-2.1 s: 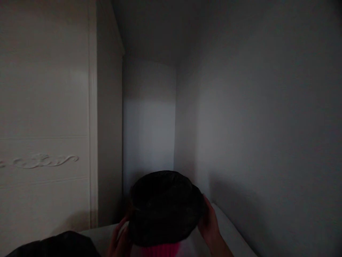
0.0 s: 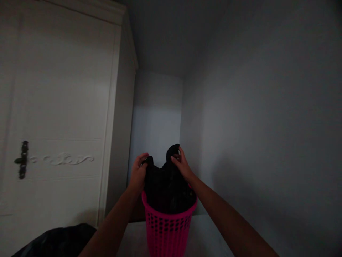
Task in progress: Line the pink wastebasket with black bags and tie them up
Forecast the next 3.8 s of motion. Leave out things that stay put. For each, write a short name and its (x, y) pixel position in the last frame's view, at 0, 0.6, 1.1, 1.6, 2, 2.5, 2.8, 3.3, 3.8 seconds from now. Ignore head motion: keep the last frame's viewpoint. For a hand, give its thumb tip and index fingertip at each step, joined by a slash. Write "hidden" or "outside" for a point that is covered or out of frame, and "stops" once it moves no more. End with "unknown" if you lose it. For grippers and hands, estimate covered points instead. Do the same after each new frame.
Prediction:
black trash bag: (168, 186) (176, 179) (213, 154) (241, 227) (218, 234) (229, 243) (229, 246) (224, 242) (212, 231)
pink wastebasket: (168, 227) (168, 227) (162, 211) (159, 208) stops
left hand: (149, 162)/(148, 155) (161, 186)/(160, 179) (170, 216)/(169, 216) (203, 231)/(193, 202) (222, 234)/(206, 202) (203, 238)/(194, 209) (214, 233)/(213, 222) (190, 197)/(195, 193) (188, 199)/(190, 194)
right hand: (167, 160)/(175, 147) (174, 144)/(173, 146) (222, 109)/(221, 108) (219, 166)/(222, 170) (215, 188)/(215, 187) unknown

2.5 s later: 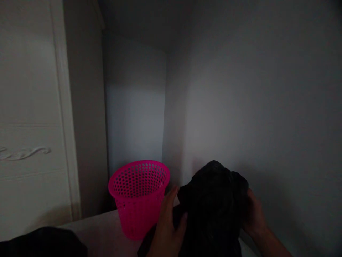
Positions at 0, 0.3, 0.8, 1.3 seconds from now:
black trash bag: (208, 214) (208, 216) (205, 215) (194, 208)
left hand: (185, 215)/(177, 190) (195, 208)/(194, 198) (173, 181)/(178, 176) (171, 183)/(173, 178)

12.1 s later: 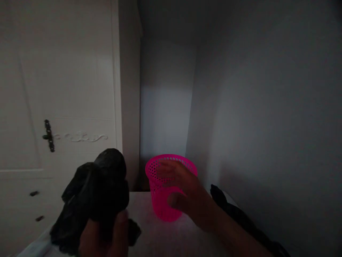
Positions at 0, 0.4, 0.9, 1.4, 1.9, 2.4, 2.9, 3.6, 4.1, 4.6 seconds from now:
black trash bag: hidden (135, 153) (170, 159) (171, 171) (174, 166) (172, 171) (170, 174) (170, 179) (168, 183) (169, 193)
pink wastebasket: (167, 188) (167, 188) (167, 188) (167, 188) (167, 188) (167, 188) (167, 188) (167, 188) (167, 218) (166, 226)
right hand: (163, 204)/(161, 165) (178, 129)/(175, 123) (194, 159)/(194, 160) (191, 163)/(193, 162) (195, 156)/(193, 155) (197, 171)/(190, 167) (195, 177)/(190, 173) (198, 174)/(193, 168) (190, 166)/(187, 169) (184, 176)/(185, 180)

